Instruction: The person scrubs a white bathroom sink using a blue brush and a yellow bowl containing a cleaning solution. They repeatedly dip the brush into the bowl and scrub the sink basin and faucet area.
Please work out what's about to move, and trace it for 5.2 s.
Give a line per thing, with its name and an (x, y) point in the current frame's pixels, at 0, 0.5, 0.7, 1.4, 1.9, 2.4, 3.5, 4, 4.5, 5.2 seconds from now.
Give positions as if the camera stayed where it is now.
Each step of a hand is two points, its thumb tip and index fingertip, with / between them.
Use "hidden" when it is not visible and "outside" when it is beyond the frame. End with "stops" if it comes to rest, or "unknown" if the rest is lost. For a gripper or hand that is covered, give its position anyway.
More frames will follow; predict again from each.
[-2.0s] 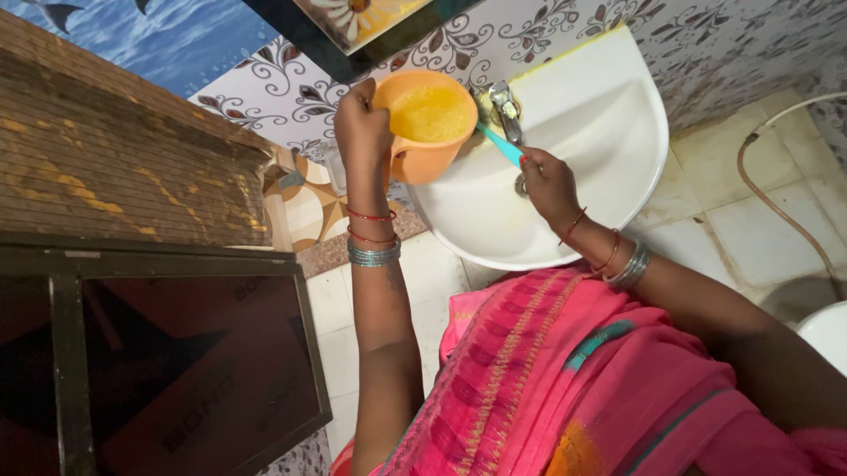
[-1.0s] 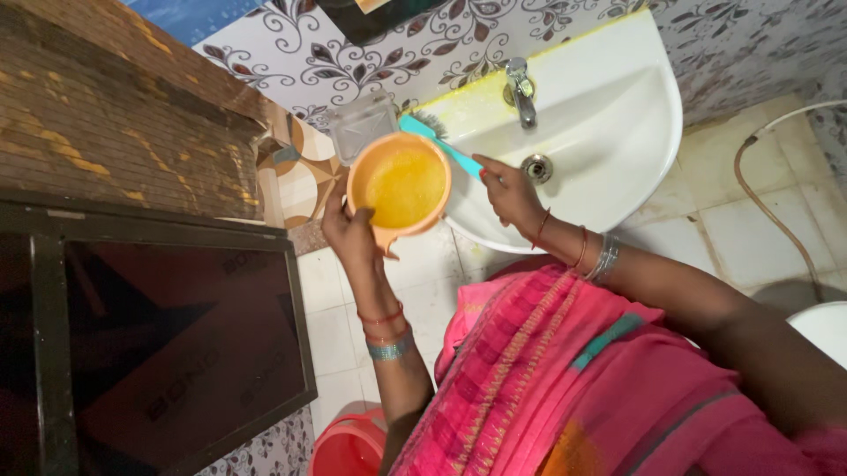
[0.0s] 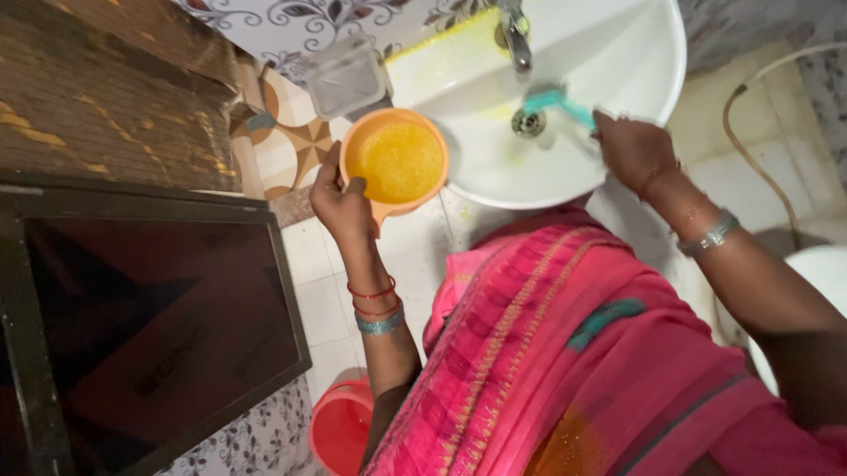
orange plastic mug: (394, 160) (414, 150) (406, 149) (411, 147) (409, 147) (410, 146) (397, 150) (391, 151) (397, 146) (400, 155)
turquoise scrub brush: (562, 104) (505, 130) (526, 124) (574, 138) (491, 173) (585, 131) (500, 170) (507, 165) (529, 190) (518, 181)
left hand: (359, 179)/(340, 145) (374, 159)/(359, 125) (367, 159)/(351, 126) (381, 175)/(355, 142) (377, 169)/(361, 147) (376, 168)/(366, 151) (370, 174)/(357, 164) (367, 174)/(366, 181) (367, 168)/(353, 174) (376, 184)/(360, 176)
right hand: (597, 136)/(592, 127) (549, 127)/(535, 124) (569, 127)/(570, 132) (587, 167)/(606, 175) (512, 186)/(523, 185) (592, 162)/(606, 162) (536, 184)/(525, 167) (543, 187)/(531, 166) (552, 207)/(539, 183) (516, 183)/(514, 176)

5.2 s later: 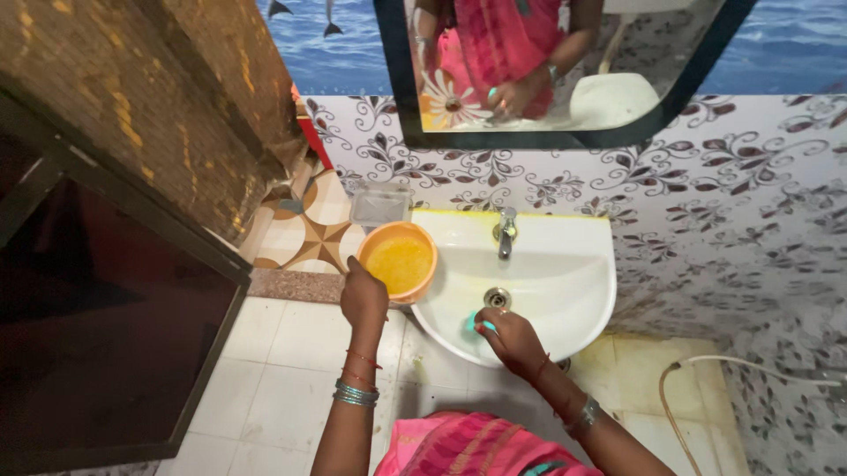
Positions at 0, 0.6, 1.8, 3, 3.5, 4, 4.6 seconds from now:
turquoise scrub brush: (482, 324) (499, 298) (472, 328) (472, 307) (471, 315) (456, 311) (460, 314)

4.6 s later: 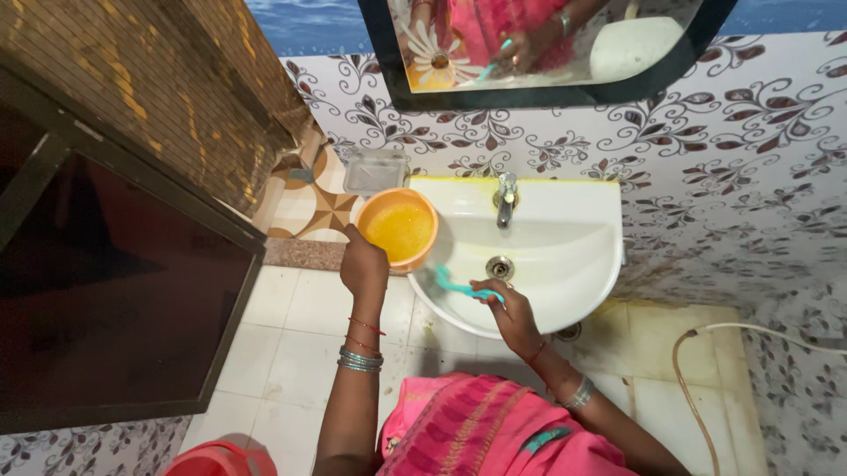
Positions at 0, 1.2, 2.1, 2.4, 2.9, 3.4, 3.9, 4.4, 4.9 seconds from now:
turquoise scrub brush: (463, 288) (481, 264) (456, 281) (473, 285) (458, 272) (494, 274) (455, 286) (470, 268) (473, 276)
right hand: (482, 294)/(475, 285) (476, 286)/(479, 275) (467, 288)/(468, 280) (468, 293)/(474, 284) (477, 277)/(473, 272) (475, 289)/(479, 282) (462, 289)/(461, 283) (471, 278)/(472, 274) (464, 278)/(472, 276)

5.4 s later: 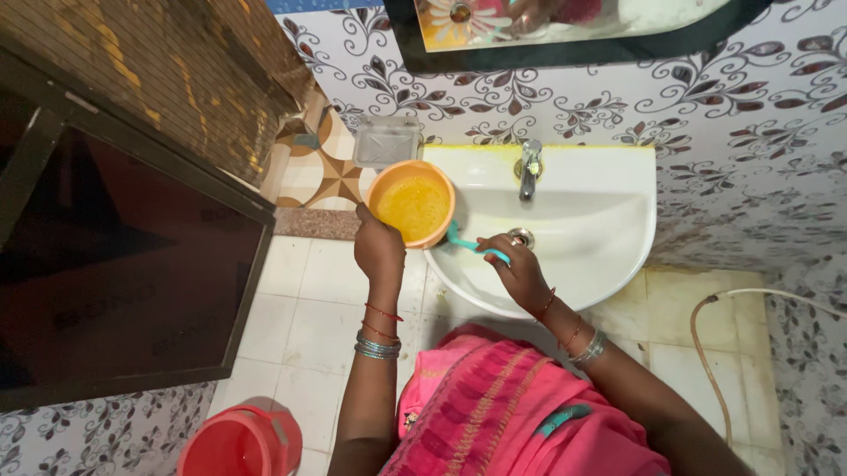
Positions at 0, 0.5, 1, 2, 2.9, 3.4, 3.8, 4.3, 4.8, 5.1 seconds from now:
orange plastic mug: (412, 204) (416, 210) (429, 208) stops
turquoise scrub brush: (474, 246) (497, 257) (508, 256) (534, 261) (490, 264) (467, 261) (467, 263) (504, 245) (501, 253) (518, 245)
left hand: (381, 223)/(364, 210) (387, 228)/(372, 211) (400, 227)/(381, 192) (392, 220)/(375, 182) (386, 218)/(380, 181) (390, 219)/(383, 183) stops
right hand: (485, 258)/(484, 254) (479, 281)/(486, 262) (496, 278)/(502, 263) (507, 276)/(518, 271) (480, 280)/(488, 267) (469, 273)/(472, 257) (464, 274)/(466, 259) (470, 271)/(483, 262) (470, 279)/(480, 270) (491, 273)/(501, 265)

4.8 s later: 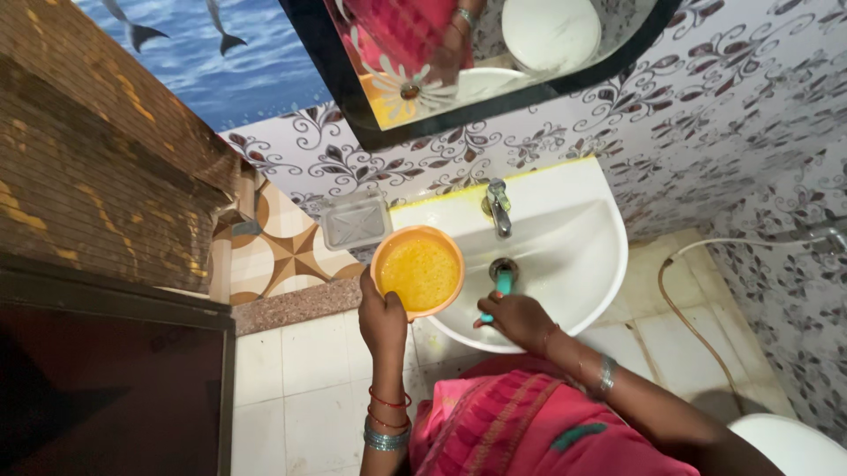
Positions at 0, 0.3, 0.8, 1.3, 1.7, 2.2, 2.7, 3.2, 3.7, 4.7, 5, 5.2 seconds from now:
turquoise scrub brush: (500, 290) (512, 276) (531, 290) (505, 315) (497, 312) (504, 287) (497, 298) (479, 313) (482, 294) (496, 302) (503, 279) (473, 312)
right hand: (482, 325)/(487, 312) (498, 311)/(504, 301) (519, 321)/(521, 310) (521, 326)/(518, 313) (517, 324)/(512, 316) (501, 321)/(499, 309) (488, 327)/(490, 314) (482, 325)/(478, 314) (480, 303)/(483, 297) (487, 305)/(488, 300) (481, 308)/(489, 299) (482, 321)/(479, 314)

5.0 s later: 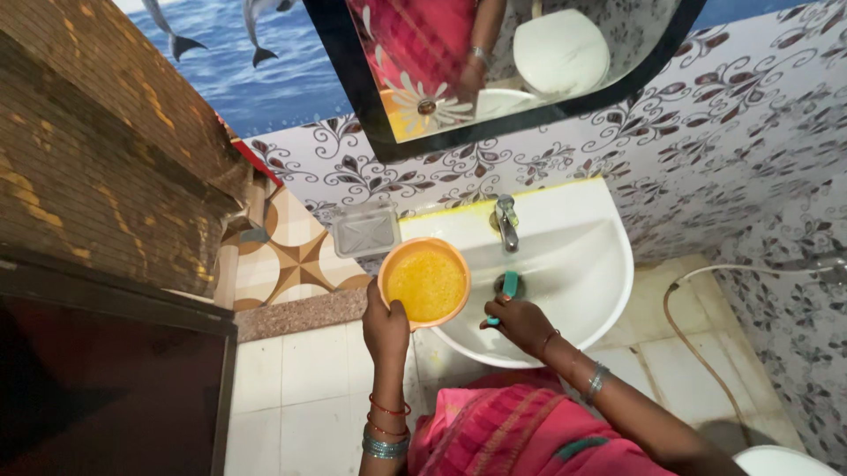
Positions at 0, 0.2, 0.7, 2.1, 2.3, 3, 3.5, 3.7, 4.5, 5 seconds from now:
turquoise scrub brush: (506, 294) (475, 325) (491, 309) (498, 316) (499, 291) (482, 329) (521, 298) (517, 316) (538, 326) (497, 318)
right hand: (484, 322)/(492, 314) (484, 334)/(481, 327) (488, 326)/(489, 316) (505, 313)/(502, 310) (501, 313)/(500, 303) (494, 339)/(488, 324) (506, 330)/(511, 321) (521, 342)/(517, 331) (537, 334)/(537, 328) (523, 325)/(517, 321)

